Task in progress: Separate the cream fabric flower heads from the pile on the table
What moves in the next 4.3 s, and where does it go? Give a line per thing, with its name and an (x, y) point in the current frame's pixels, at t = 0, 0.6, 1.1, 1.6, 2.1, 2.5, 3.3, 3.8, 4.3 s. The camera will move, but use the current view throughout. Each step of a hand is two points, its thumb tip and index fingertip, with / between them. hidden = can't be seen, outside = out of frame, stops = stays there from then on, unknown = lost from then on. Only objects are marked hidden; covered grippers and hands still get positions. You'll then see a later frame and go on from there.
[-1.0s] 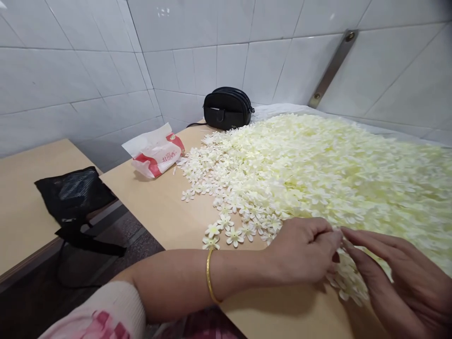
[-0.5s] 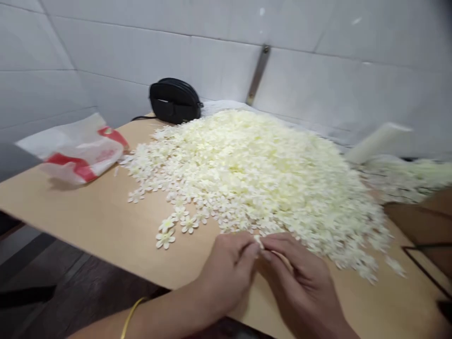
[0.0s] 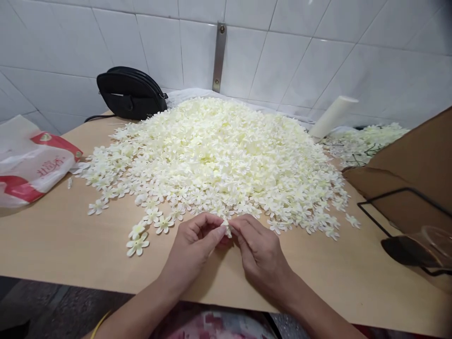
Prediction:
cream fabric flower head: (227, 227) (230, 225) (232, 225) (247, 182) (237, 183) (231, 185) (237, 181) (237, 183) (241, 187)
left hand: (229, 226)/(227, 230) (229, 224)/(226, 225) (233, 229)/(228, 226) (249, 183)/(243, 187) (236, 173)/(230, 188) (230, 172)/(221, 194) (238, 178)/(231, 189) (239, 180)/(227, 194) (244, 186)/(234, 190)
right hand: (240, 233)/(224, 230) (241, 230)/(227, 231) (240, 226)/(233, 236) (254, 174)/(251, 189) (241, 177)/(243, 194) (240, 180)/(233, 183) (240, 184)/(245, 188) (243, 178)/(246, 188) (247, 179)/(245, 184)

